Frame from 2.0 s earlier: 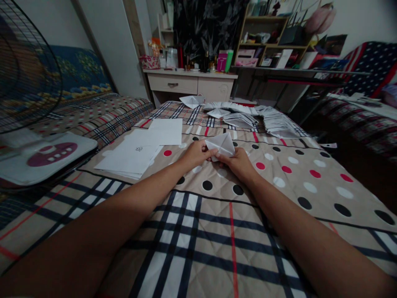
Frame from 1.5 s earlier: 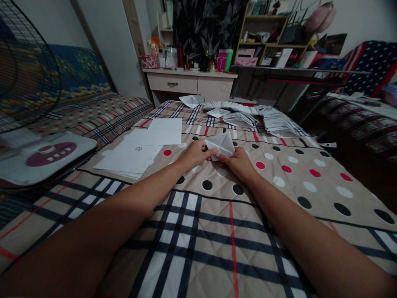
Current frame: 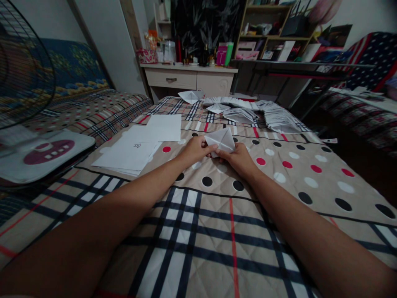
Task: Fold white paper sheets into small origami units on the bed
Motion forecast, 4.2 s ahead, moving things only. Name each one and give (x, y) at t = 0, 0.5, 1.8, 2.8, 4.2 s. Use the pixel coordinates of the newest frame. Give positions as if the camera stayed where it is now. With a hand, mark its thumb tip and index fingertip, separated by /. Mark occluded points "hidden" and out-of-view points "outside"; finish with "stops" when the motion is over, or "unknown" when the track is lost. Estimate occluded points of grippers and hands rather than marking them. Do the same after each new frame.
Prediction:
left hand: (217, 146)/(215, 146) (218, 146)/(215, 145) (219, 143)/(214, 143) (211, 129)/(209, 143) (219, 142)/(213, 144)
right hand: (215, 150)/(219, 156) (214, 150)/(218, 155) (214, 150)/(218, 155) (213, 152)/(219, 157) (220, 141)/(220, 150)

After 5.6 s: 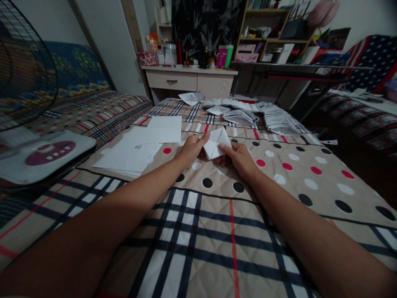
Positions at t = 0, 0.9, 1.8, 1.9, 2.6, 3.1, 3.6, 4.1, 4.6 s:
folded white paper origami piece: (218, 142) (225, 135) (222, 137) stops
left hand: (212, 128)/(208, 145) (222, 146)/(219, 149) (221, 148)/(217, 151) stops
right hand: (217, 144)/(219, 154) (226, 137)/(225, 147) (222, 141)/(221, 151) (221, 142)/(221, 151) (219, 143)/(219, 152) (218, 144)/(218, 154) stops

